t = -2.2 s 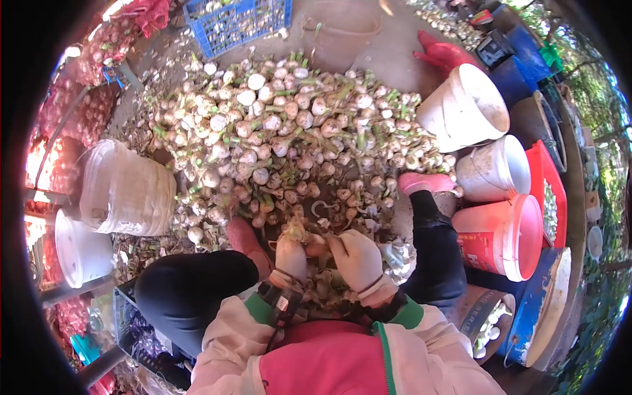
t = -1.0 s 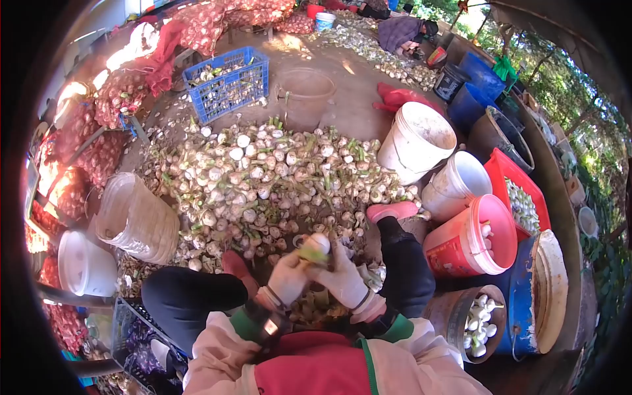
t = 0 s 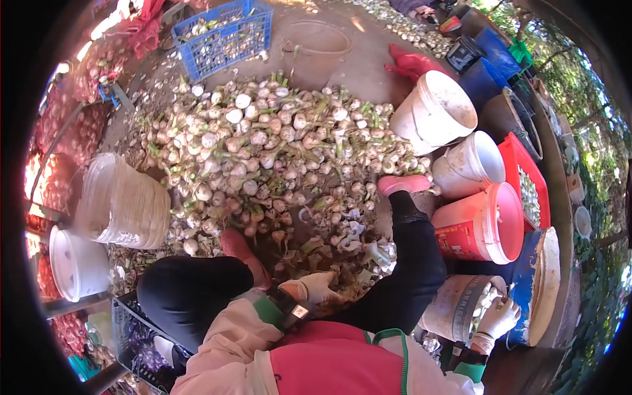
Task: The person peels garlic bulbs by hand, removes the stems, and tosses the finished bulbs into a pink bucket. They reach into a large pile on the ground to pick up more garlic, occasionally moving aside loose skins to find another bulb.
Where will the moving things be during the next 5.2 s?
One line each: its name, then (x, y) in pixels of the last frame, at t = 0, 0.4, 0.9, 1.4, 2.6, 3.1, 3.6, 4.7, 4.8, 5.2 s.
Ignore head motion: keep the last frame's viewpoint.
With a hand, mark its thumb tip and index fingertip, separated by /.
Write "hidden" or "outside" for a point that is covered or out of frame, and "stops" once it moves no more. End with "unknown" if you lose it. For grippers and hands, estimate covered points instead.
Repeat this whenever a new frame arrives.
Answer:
garlic bulb with stem: hidden hidden (307, 245) (314, 263) (335, 258) (382, 260) (353, 271) hidden hidden hidden
garlic bulb with stem: hidden hidden hidden hidden hidden hidden hidden (328, 193) (312, 229) (292, 247)
left hand: (339, 292)/(338, 278) (313, 269)/(307, 262) (297, 236)/(307, 232) (296, 242)/(314, 247) (330, 274)/(335, 281) (285, 230)/(297, 225) (292, 248)/(299, 239) (301, 232)/(302, 234) (297, 225)/(302, 227) (275, 235)/(290, 236)
right hand: (494, 290)/(498, 289) (301, 206)/(300, 190) (307, 242)/(318, 234) (349, 295)/(362, 279) (333, 232)/(326, 233) (387, 252)/(375, 241) (366, 272)/(356, 262) (329, 204)/(332, 201) (313, 228)/(314, 221) (305, 272)/(317, 278)

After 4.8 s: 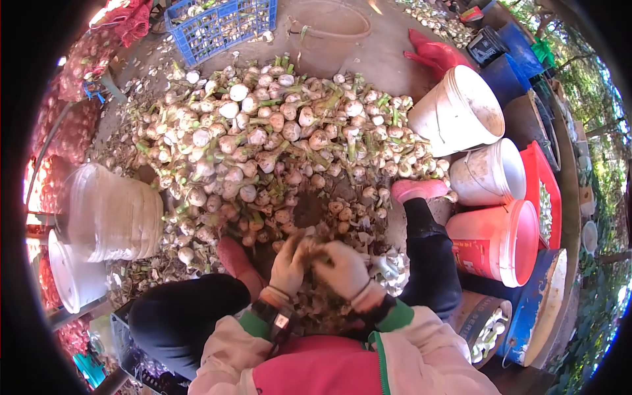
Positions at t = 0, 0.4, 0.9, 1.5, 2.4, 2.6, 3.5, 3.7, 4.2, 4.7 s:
garlic bulb with stem: (316, 251) (293, 280) (341, 297) (338, 305) (211, 229) (87, 222) hidden hidden hidden hidden
garlic bulb with stem: hidden hidden hidden hidden hidden hidden (281, 289) (284, 291) (365, 310) (330, 296)
left hand: (299, 248)/(305, 247) (273, 272)/(291, 273) (327, 311)/(336, 312) (273, 286)/(284, 281) (274, 269)/(279, 262) (275, 267)/(282, 261) (258, 266)/(273, 261) (262, 274)/(279, 266) (334, 304)/(340, 312) (318, 328)/(330, 318)
right hand: (318, 258)/(319, 248) (307, 323)/(320, 324) (347, 325)/(351, 313) (360, 302)/(347, 294) (209, 243)/(205, 213) (218, 173)/(226, 144) (307, 327)/(323, 326) (335, 342)/(348, 330) (362, 321)/(375, 301) (334, 281)/(318, 268)

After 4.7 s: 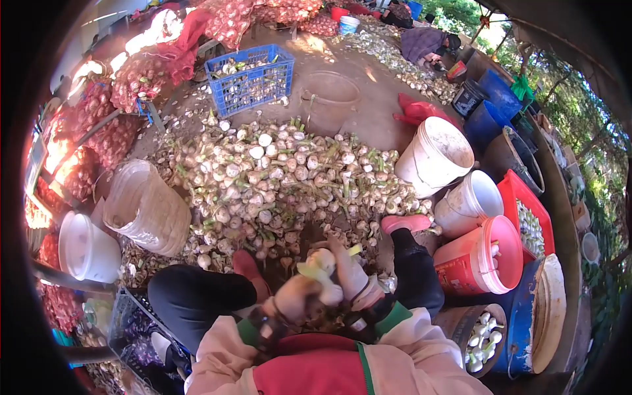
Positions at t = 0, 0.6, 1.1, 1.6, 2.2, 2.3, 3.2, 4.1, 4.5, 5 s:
garlic bulb with stem: (323, 262) (352, 270) (391, 267) hidden hidden hidden hidden hidden hidden hidden
garlic bulb with stem: hidden hidden hidden hidden (342, 234) (318, 256) (344, 261) (352, 262) (328, 265) (324, 258)
left hand: (312, 280)/(322, 275) (331, 276)/(337, 265) (326, 289)/(332, 286) (314, 269)/(318, 275) (322, 240)/(330, 240) (319, 251)/(324, 243) (321, 262)/(333, 265) (329, 260)/(336, 259) (314, 260)/(319, 263) (319, 279)/(327, 265)
right hand: (326, 253)/(315, 248) (357, 264)/(344, 268) (401, 269)/(398, 264) (396, 201)/(401, 200) (347, 243)/(346, 233) (330, 267)/(330, 258) (345, 279)/(352, 254) (350, 276)/(356, 252) (332, 281)/(331, 258) (322, 266)/(325, 248)

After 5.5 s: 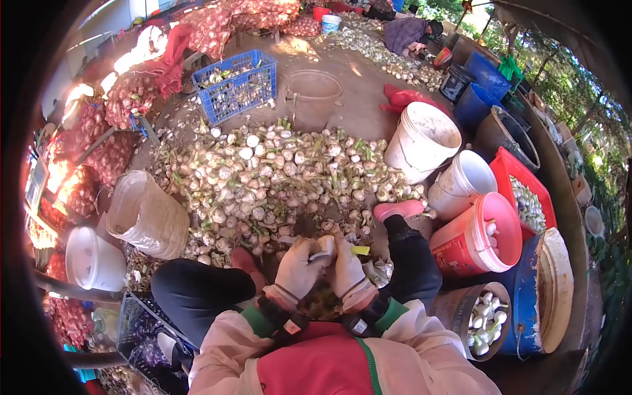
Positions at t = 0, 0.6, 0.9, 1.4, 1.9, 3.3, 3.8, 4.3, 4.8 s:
garlic bulb with stem: (327, 246) (352, 258) (349, 246) (386, 234) hidden hidden hidden hidden hidden
garlic bulb with stem: hidden hidden hidden hidden hidden (256, 245) (266, 245) (276, 245) (275, 256)
left hand: (324, 260)/(315, 244) (346, 279)/(349, 276) (340, 251)/(337, 238) (349, 268)/(346, 258) (330, 271)/(323, 277) (249, 258)/(250, 248) (244, 263)/(249, 260) (269, 263)/(283, 264) (268, 264)/(261, 247)
right hand: (332, 241)/(327, 236) (354, 248)/(341, 245) (350, 248)/(350, 238) (389, 229)/(388, 225) (370, 188)/(378, 187) (255, 257)/(253, 229) (250, 245)/(250, 239) (275, 238)/(272, 229) (277, 244)/(266, 242)

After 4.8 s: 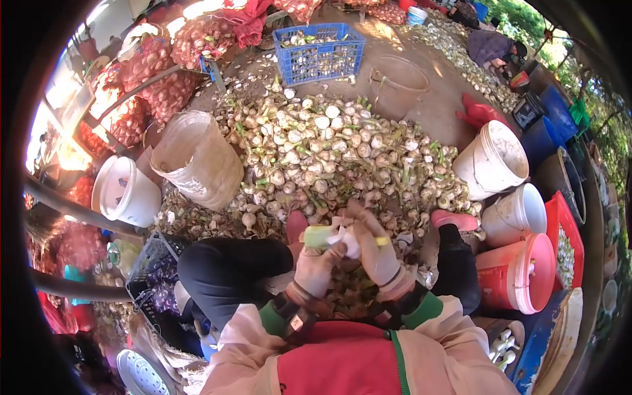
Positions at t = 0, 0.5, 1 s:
garlic bulb with stem: (350, 241) (362, 235) (414, 274)
left hand: (341, 247)/(335, 227) (332, 229)/(333, 213) (390, 270)/(392, 272)
right hand: (357, 230)/(342, 223) (375, 233)/(364, 221) (425, 284)/(420, 277)

